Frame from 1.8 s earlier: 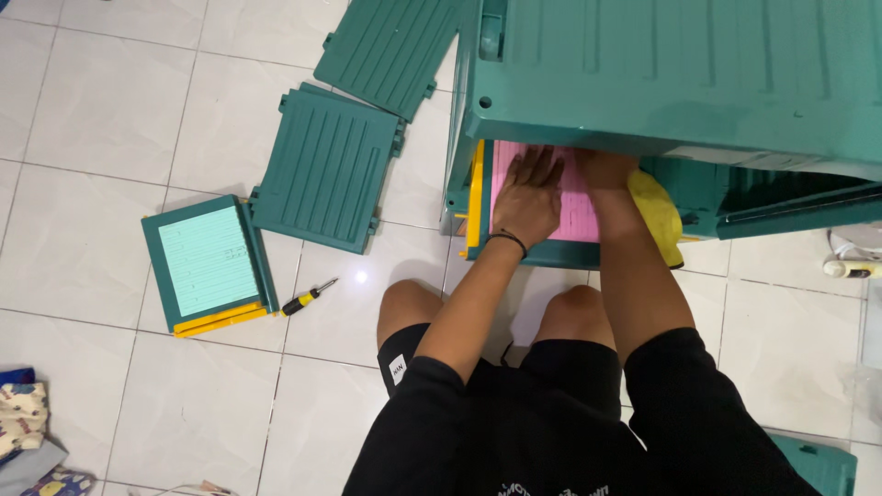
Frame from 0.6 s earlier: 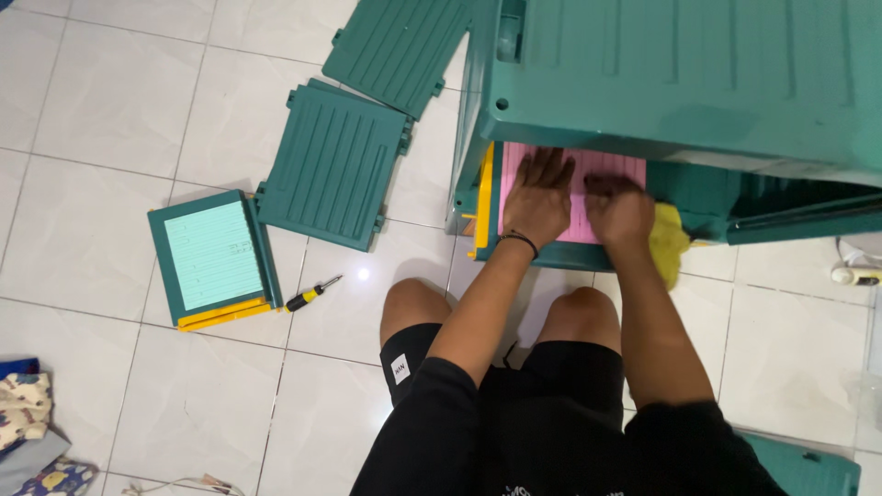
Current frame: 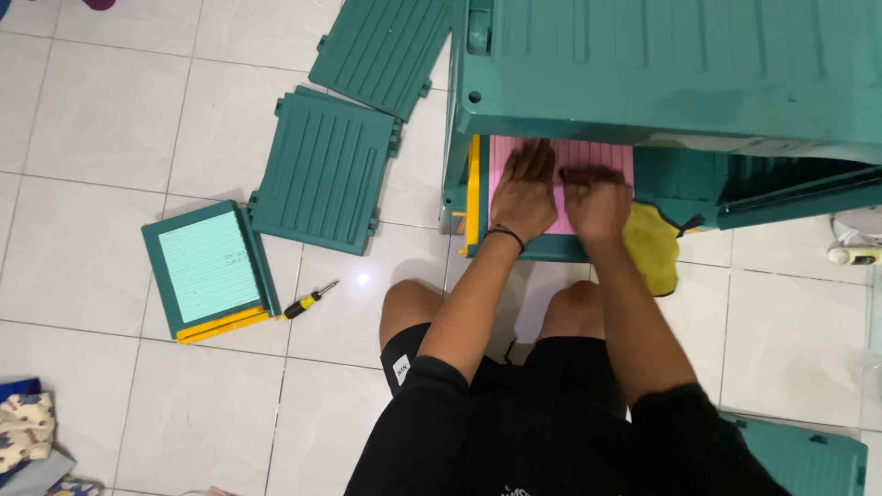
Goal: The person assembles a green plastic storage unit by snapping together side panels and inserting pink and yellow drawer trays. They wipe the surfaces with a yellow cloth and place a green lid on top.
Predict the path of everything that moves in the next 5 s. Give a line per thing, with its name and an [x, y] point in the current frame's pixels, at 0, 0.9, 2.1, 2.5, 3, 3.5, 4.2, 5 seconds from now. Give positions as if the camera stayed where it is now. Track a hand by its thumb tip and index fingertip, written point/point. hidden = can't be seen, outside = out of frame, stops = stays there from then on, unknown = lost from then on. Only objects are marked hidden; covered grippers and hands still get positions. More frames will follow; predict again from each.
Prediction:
yellow cloth: [652, 248] [671, 240] [580, 274] [547, 275] [558, 226] [547, 268] [558, 245] [532, 260]
pink and green door panel with yellow handle: [560, 196] [564, 189] [574, 194] [578, 193] [581, 196] [577, 193] [591, 193] [580, 186]
left hand: [548, 191]/[550, 150] [552, 188]/[555, 148] [527, 202]/[525, 167] [530, 202]/[530, 168] [530, 199]/[528, 165] [530, 200]/[527, 166] [530, 198]/[529, 165] [522, 202]/[524, 157]
right hand: [569, 177]/[568, 173] [575, 192]/[572, 188] [576, 199]/[571, 196] [564, 223]/[567, 221] [543, 112]/[542, 111] [565, 223]/[569, 224] [542, 124]/[543, 121] [550, 230]/[548, 229]

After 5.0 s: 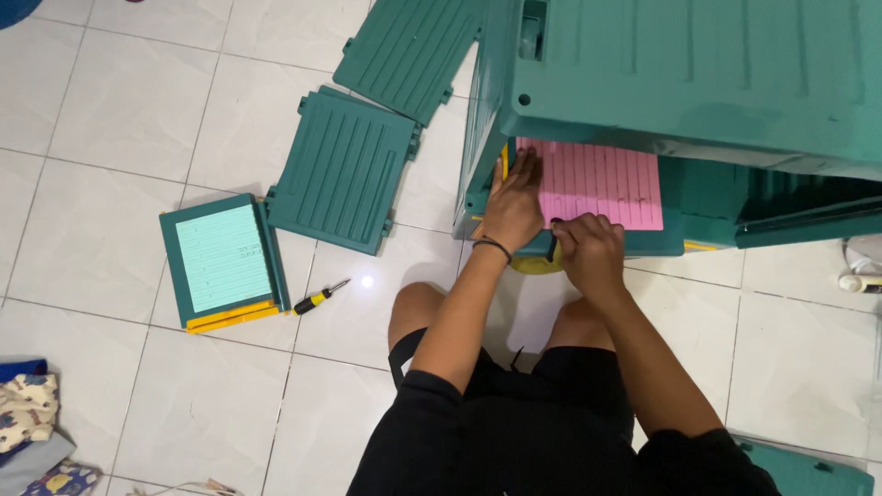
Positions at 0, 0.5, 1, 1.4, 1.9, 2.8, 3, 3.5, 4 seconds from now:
yellow cloth: [539, 259] [557, 244] [534, 267] [542, 252] [543, 268] [578, 276] [552, 255] [550, 261] [545, 263]
pink and green door panel with yellow handle: [590, 192] [605, 192] [597, 186] [605, 191] [603, 194] [605, 174] stops
left hand: [532, 203]/[538, 160] [531, 199]/[530, 146] [535, 197]/[521, 135] [531, 201]/[524, 139] [536, 207]/[522, 143] [532, 248]/[526, 188] [521, 221]/[529, 185] stops
right hand: [558, 232]/[557, 230] [551, 126]/[550, 126] [550, 207]/[547, 207] [545, 159]/[545, 151] [555, 203]/[550, 201] [591, 239]/[592, 233] [561, 193]/[558, 189] [556, 193]/[556, 193] [554, 228]/[556, 228]

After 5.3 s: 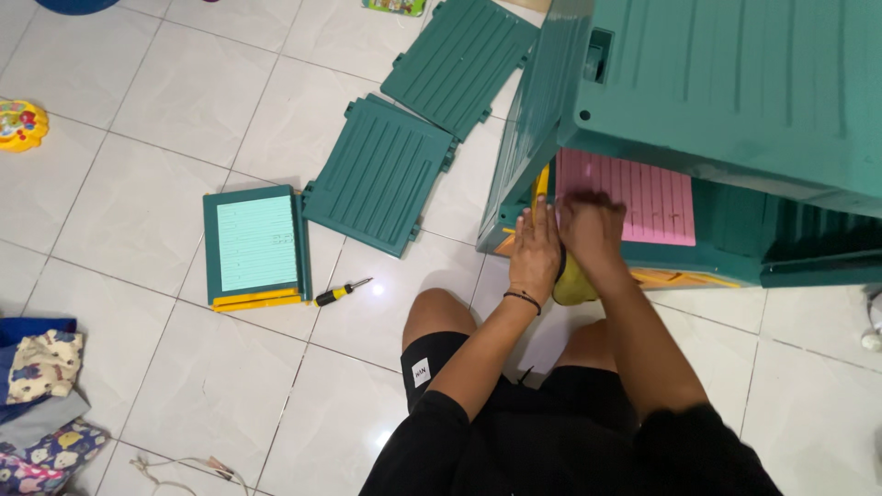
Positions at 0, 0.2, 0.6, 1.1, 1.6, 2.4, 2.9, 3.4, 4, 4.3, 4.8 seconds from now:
yellow cloth: [572, 282] [572, 275] [579, 253] [564, 294] [706, 452] [627, 418] stops
pink and green door panel with yellow handle: [622, 203] [623, 206] [634, 212] [624, 202] [637, 195] [610, 238] [623, 323] [645, 234] [642, 213] [642, 213] [630, 195]
left hand: [543, 237]/[546, 207] [547, 238]/[547, 208] [545, 238]/[547, 207] [548, 234]/[550, 205] [553, 280]/[517, 248] [508, 277]/[503, 261] [521, 286]/[522, 247] [562, 174]/[547, 128] [566, 151]/[551, 106] [535, 161]/[522, 131] [511, 231]/[502, 195]
right hand: [560, 209]/[563, 212] [561, 225]/[562, 225] [558, 132]/[556, 131] [571, 238]/[568, 240] [753, 399]/[746, 398] [711, 375]/[714, 361] [663, 317]/[679, 289] [681, 261]/[711, 230] [675, 246]/[706, 214] [674, 244]/[705, 212] [672, 236]/[688, 207]

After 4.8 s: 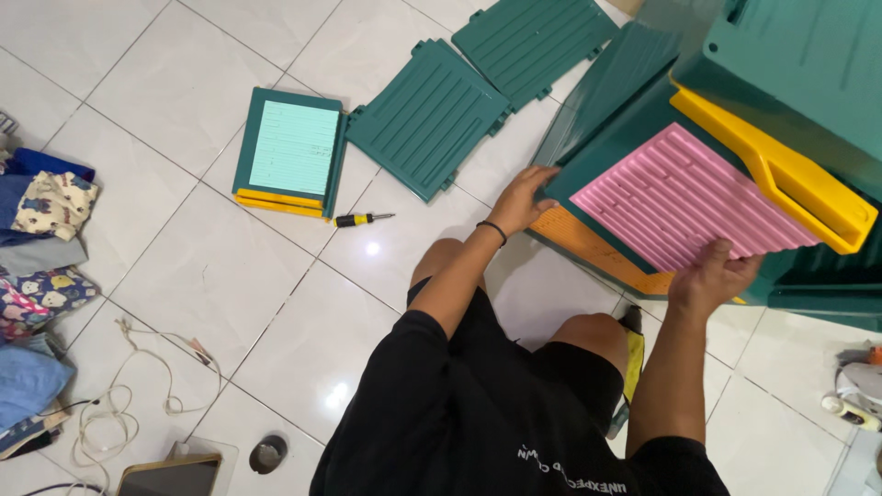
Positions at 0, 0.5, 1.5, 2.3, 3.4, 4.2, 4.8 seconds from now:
pink and green door panel with yellow handle: [693, 193] [726, 206] [680, 205] [708, 218] [701, 219] [702, 204] [703, 230]
left hand: [556, 206]/[559, 168] [557, 212]/[560, 167] [564, 183]/[562, 156] [689, 131]/[676, 89] [697, 107]/[677, 71] [689, 141]/[750, 60] [715, 169]/[709, 90]
right hand: [724, 240]/[745, 219] [766, 270]/[793, 245] [708, 256]/[726, 248] [803, 200]/[837, 157] [755, 128]/[754, 67] [767, 183]/[837, 118] [795, 220]/[837, 182]

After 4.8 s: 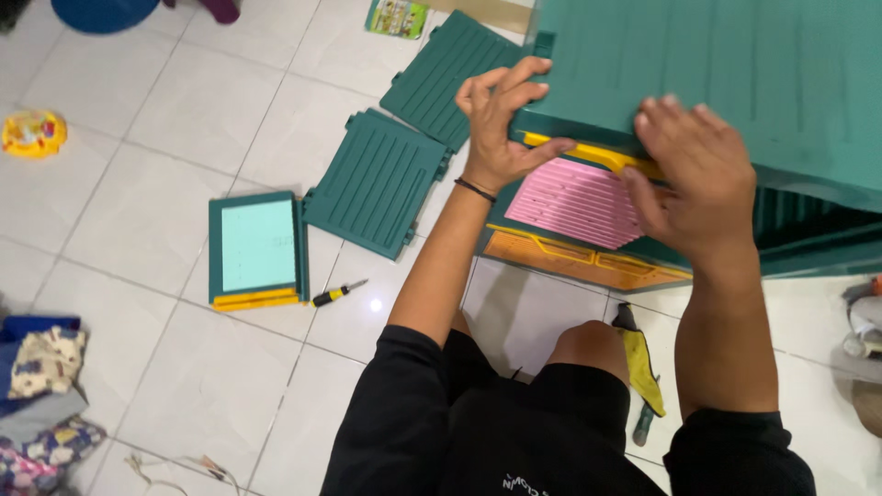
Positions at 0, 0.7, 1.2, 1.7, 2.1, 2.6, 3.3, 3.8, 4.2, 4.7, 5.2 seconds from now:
pink and green door panel with yellow handle: [579, 197] [623, 176] [611, 188] [596, 195] [589, 186] [595, 188] [596, 180] [592, 182] [590, 178] [592, 163] [595, 178]
pink and green door panel with yellow handle: [827, 259] outside [869, 328] [762, 241] [750, 231] [758, 233] [767, 228] [767, 235] [768, 228] [763, 208] [773, 227]
left hand: [577, 147]/[542, 90] [666, 157]/[661, 126] [652, 203]/[625, 174] [667, 199]/[628, 173] [648, 193]/[626, 182] [642, 199]/[617, 194] [681, 164]/[729, 114] [678, 180]/[738, 114] [691, 165]/[728, 104] [680, 142]/[729, 102] [676, 148]/[735, 112]
right hand: [640, 168]/[649, 130] outside outside [714, 272]/[750, 233] [731, 198]/[736, 184] [733, 202]/[746, 194] [733, 203]/[779, 143] [734, 222]/[789, 152] [776, 149]/[770, 130] [759, 155]/[772, 141] [691, 186]/[718, 194]

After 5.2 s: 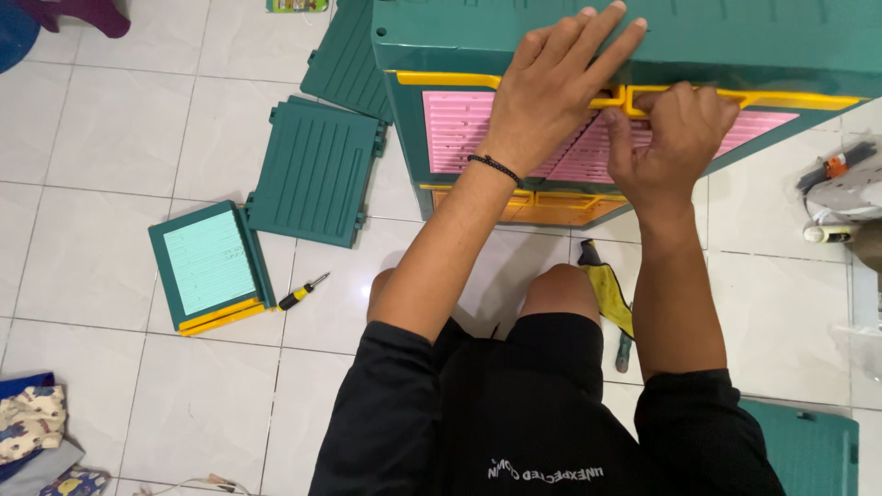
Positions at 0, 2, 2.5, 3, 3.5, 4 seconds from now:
pink and green door panel with yellow handle: [499, 134] [568, 147] stops
pink and green door panel with yellow handle: [700, 141] hidden hidden [761, 133] stops
left hand: [585, 73]/[635, 17] [587, 76]/outside [548, 64]/[521, 14] [548, 95]/[513, 19] [514, 66]/[477, 22] [515, 81]/[477, 31]
right hand: [609, 113]/[639, 115] [707, 23]/[704, 8] unknown

